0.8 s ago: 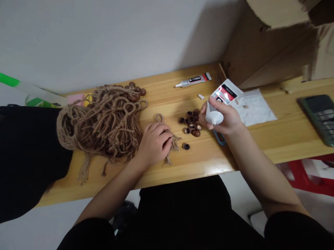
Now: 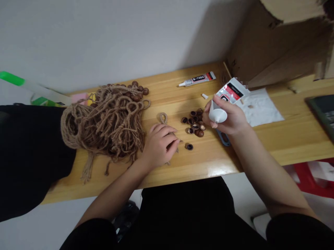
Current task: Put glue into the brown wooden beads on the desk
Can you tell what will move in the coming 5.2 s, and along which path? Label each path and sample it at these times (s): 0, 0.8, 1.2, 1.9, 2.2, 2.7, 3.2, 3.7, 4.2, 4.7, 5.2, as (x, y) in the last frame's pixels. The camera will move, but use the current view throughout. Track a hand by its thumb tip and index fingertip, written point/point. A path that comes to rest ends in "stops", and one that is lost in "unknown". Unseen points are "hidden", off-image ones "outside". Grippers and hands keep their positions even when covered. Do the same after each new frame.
large B-7000 glue tube: (225, 100) (244, 91) stops
dark brown wooden bead: hidden (183, 123) (191, 135) (184, 129) (184, 129) hidden hidden hidden hidden hidden hidden
left hand: (178, 140)/(178, 143) (182, 125)/(185, 123) (191, 138)/(196, 135) (184, 131)/(187, 128) (195, 132)/(193, 114) (206, 133)/(210, 117) (208, 131)/(209, 115) (208, 124)/(207, 113) (210, 124)/(209, 119) (205, 120)/(205, 116) (202, 114)/(200, 112)
right hand: (210, 90)/(206, 111) (229, 77)/(218, 99) (230, 77)/(219, 98) (230, 78)/(217, 97) (229, 77)/(219, 96) (234, 76)/(220, 97) (229, 78)/(218, 98) (230, 77)/(218, 99) (234, 75)/(220, 99) (229, 77)/(220, 98) (229, 77)/(219, 98)

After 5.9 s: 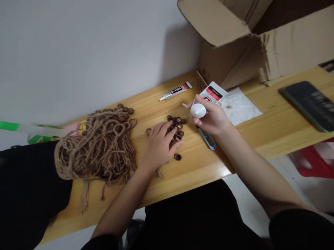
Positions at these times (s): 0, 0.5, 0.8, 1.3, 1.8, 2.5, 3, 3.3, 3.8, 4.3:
left hand: (181, 141)/(179, 129) (186, 148)/(182, 128) (189, 149)/(184, 129) (182, 139)/(174, 121) (181, 141)/(169, 122) (179, 138)/(173, 129) (178, 139)/(175, 129) (176, 137)/(174, 129) (177, 138)/(171, 127) (190, 139)/(185, 118)
right hand: (193, 89)/(191, 107) (192, 98)/(189, 109) (189, 97)/(189, 110) (191, 96)/(188, 110) (192, 92)/(189, 110) (193, 88)/(189, 109) (196, 85)/(191, 108) (197, 86)/(188, 108) (196, 91)/(190, 109) (193, 88)/(190, 109)

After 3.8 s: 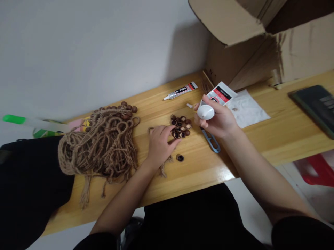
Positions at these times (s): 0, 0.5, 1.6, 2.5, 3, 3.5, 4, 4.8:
large B-7000 glue tube: (215, 100) (214, 99) (218, 99) (214, 101) (207, 104) (204, 104) (203, 116) (201, 123)
left hand: (180, 138)/(174, 127) (193, 140)/(189, 118) (197, 129)/(194, 124) (172, 144)/(170, 142) (175, 147)/(172, 143) (176, 145)/(174, 143) (175, 150)/(172, 141) (176, 152)/(172, 140)
right hand: (203, 92)/(196, 110) (200, 89)/(196, 110) (204, 89)/(199, 109) (197, 92)/(196, 111) (193, 94)/(191, 112) (193, 100)/(191, 113) (189, 112)/(184, 122) (187, 120)/(183, 127)

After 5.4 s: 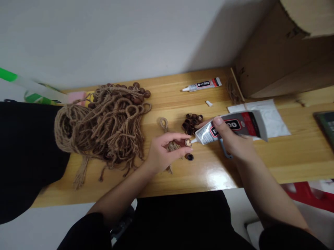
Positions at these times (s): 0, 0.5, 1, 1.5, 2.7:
right hand: (213, 119)/(200, 124) (212, 119)/(199, 126) (210, 121)/(198, 126) (211, 121)/(198, 127) (211, 120)/(203, 132)

